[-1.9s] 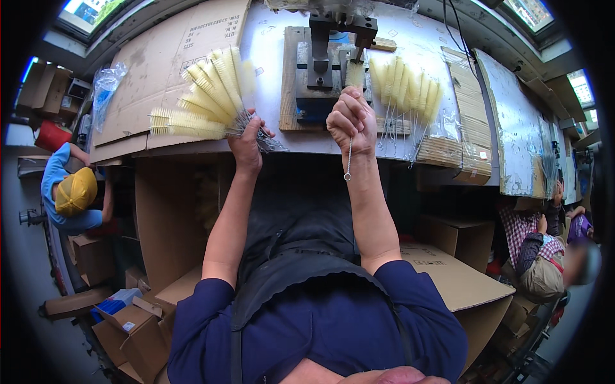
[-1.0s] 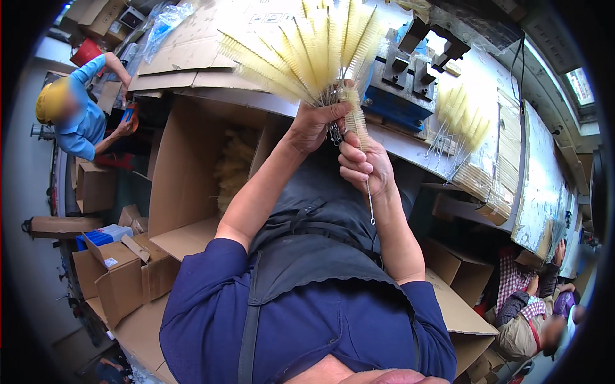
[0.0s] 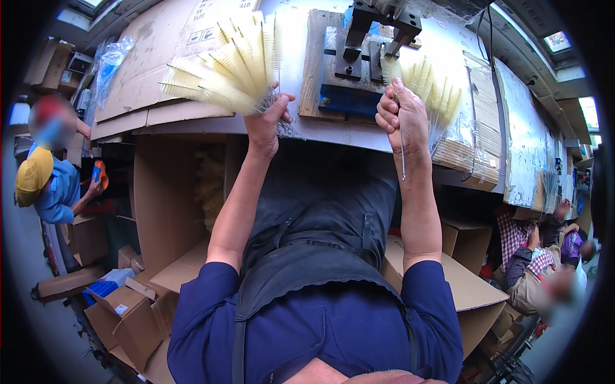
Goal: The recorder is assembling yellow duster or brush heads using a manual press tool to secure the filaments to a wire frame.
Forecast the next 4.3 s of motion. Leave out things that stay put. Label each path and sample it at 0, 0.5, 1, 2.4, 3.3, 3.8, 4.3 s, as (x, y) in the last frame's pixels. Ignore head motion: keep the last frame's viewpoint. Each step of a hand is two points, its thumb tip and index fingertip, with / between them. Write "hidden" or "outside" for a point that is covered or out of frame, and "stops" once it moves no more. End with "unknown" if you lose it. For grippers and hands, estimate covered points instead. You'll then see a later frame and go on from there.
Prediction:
bunch of yellow wire-handled brushes: (234, 75) (261, 66) (240, 74) (91, 151) (117, 151) (130, 142) (91, 180)
yellow wire-handled brush: (394, 91) (435, 99) hidden hidden hidden hidden hidden
left hand: (287, 98)/(279, 85) (299, 94)/(294, 82) (275, 106)/(273, 94) (120, 148)/(118, 144) (150, 151)/(146, 147) (165, 144)/(163, 139) (122, 176)/(122, 174)
right hand: (399, 80)/(392, 94) (451, 88)/(451, 91) (336, 132)/(335, 116) (245, 95)/(263, 59) (268, 92)/(280, 90) (284, 113)/(289, 107) (272, 160)/(274, 162)

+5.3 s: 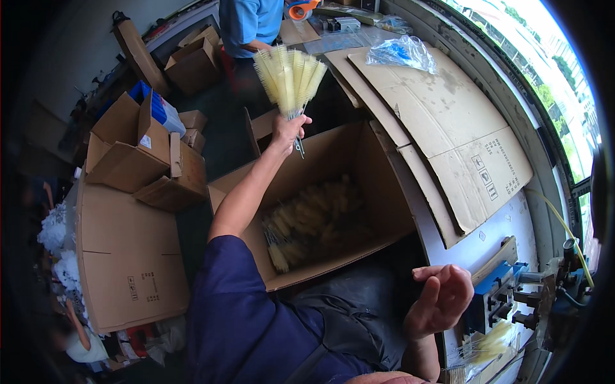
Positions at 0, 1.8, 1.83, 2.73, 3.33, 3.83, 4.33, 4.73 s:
bunch of yellow wire-handled brushes: (289, 83) (441, 287) (444, 288) (468, 222) (469, 215) (466, 210) stops
yellow wire-handled brush: hidden hidden hidden (489, 310) (497, 307) (486, 320) (486, 324) (486, 328)
left hand: (306, 118)/(305, 115) (419, 317)/(423, 312) (420, 321)/(423, 317) (459, 267)/(461, 262) (463, 256)/(465, 250) (461, 251)/(462, 247) stops
right hand: (427, 273)/(445, 259) (450, 305)/(450, 289) (450, 310)/(449, 294) (491, 312)/(480, 308) (515, 304)/(501, 291) (494, 318)/(485, 317) (495, 321)/(487, 321) (498, 322)/(489, 323)

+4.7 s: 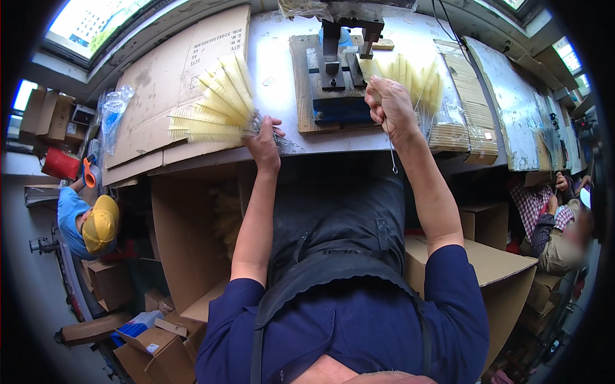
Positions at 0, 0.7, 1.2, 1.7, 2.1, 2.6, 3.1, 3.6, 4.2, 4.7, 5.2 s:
bunch of yellow wire-handled brushes: (221, 106) (251, 128) (229, 148) (217, 117) (219, 113) (218, 112) (219, 112) (229, 108) (266, 149) (225, 131) (219, 109)
yellow wire-handled brush: hidden (302, 106) (340, 93) (337, 57) (330, 87) (369, 95) (372, 93) (422, 79) hidden hidden hidden
yellow wire-handled brush: hidden hidden hidden hidden hidden hidden hidden hidden (323, 114) (335, 91) (329, 84)
left hand: (268, 117)/(266, 113) (296, 150)/(301, 147) (281, 156)/(285, 160) (269, 120)/(270, 122) (269, 120)/(271, 122) (269, 120)/(271, 122) (269, 121)/(270, 122) (274, 117)/(271, 113) (320, 172)/(321, 164) (284, 139)/(282, 139) (270, 119)/(269, 120)
right hand: (374, 77)/(370, 89) (304, 108)/(303, 109) (343, 85)/(338, 94) (357, 67)/(341, 79) (325, 64)/(314, 79) (370, 80)/(359, 94) (371, 74)/(367, 89) (418, 68)/(428, 68) (317, 99)/(307, 110) (340, 68)/(321, 82) (330, 65)/(316, 76)

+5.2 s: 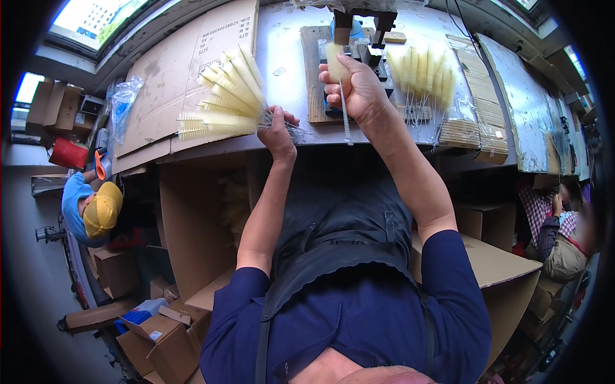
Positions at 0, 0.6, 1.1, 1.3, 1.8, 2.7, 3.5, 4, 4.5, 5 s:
bunch of yellow wire-handled brushes: (229, 98) (228, 99) (233, 96) (237, 95) (302, 114) (205, 158) (134, 218) (122, 242) (181, 145) (240, 92)
yellow wire-handled brush: (339, 75) (381, 87) (390, 87) (416, 79) hidden hidden hidden hidden hidden hidden
yellow wire-handled brush: hidden hidden hidden hidden (336, 84) (389, 116) (331, 165) (337, 159) (365, 111) (355, 83)
left hand: (279, 109)/(278, 110) (279, 110)/(281, 112) (279, 108)/(280, 107) (277, 109)/(282, 108) (340, 143)/(338, 139) (249, 160)/(248, 158) (156, 212)/(162, 216) (139, 233)/(143, 235) (223, 150)/(228, 155) (280, 107)/(284, 114)
right hand: (341, 55)/(326, 66) (383, 75)/(379, 86) (389, 74)/(384, 85) (417, 66)/(413, 73) (328, 98)/(329, 93) (391, 90)/(378, 94) (329, 155)/(327, 165) (336, 150)/(332, 160) (365, 102)/(356, 108) (355, 71)/(346, 79)

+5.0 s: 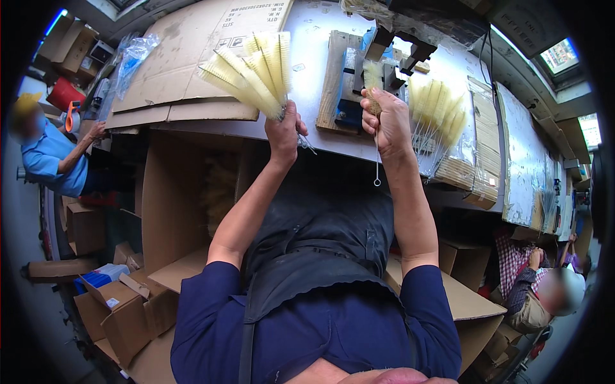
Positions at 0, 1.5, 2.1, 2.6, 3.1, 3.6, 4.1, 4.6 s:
bunch of yellow wire-handled brushes: (257, 77) (262, 76) (276, 75) (281, 92) (236, 128) (247, 91) (253, 90) (267, 89)
yellow wire-handled brush: (374, 99) (397, 109) (403, 111) hidden hidden hidden hidden hidden
yellow wire-handled brush: hidden hidden hidden hidden (369, 99) (374, 67) (355, 90) (395, 104)
left hand: (293, 103)/(294, 110) (296, 103)/(296, 111) (302, 105)/(304, 111) (317, 125)/(315, 122) (292, 148)/(293, 150) (300, 119)/(300, 121) (301, 119)/(300, 120) (310, 120)/(311, 122)
right hand: (377, 88)/(366, 93) (400, 104)/(389, 115) (407, 98)/(397, 107) (390, 102)/(394, 96) (370, 89)/(354, 98) (392, 70)/(362, 79) (357, 82)/(350, 88) (399, 95)/(392, 102)

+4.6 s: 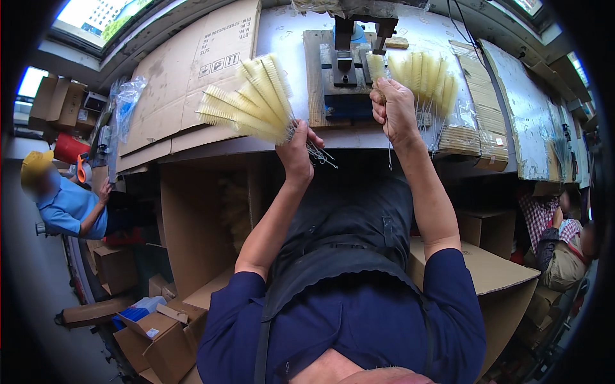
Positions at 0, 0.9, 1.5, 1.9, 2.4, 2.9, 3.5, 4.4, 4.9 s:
bunch of yellow wire-handled brushes: (255, 104) (261, 103) (266, 97) (291, 115) (239, 139) (240, 116) (234, 115) (251, 108) (256, 112)
yellow wire-handled brush: (380, 88) (386, 88) (433, 78) hidden hidden hidden hidden hidden hidden
yellow wire-handled brush: hidden hidden hidden (336, 93) (357, 88) (348, 51) (349, 85) (386, 89) hidden
left hand: (303, 123)/(304, 124) (306, 121)/(309, 124) (306, 118)/(308, 117) (330, 142)/(334, 146) (296, 150)/(296, 149) (296, 130)/(296, 131) (289, 127)/(288, 126) (300, 126)/(299, 124) (314, 129)/(306, 123)
right hand: (381, 78)/(376, 87) (385, 80)/(382, 92) (432, 69)/(444, 69) (328, 100)/(331, 102) (360, 80)/(347, 90) (368, 63)/(345, 77) (347, 77)/(339, 85) (386, 77)/(381, 88) (429, 69)/(442, 65)

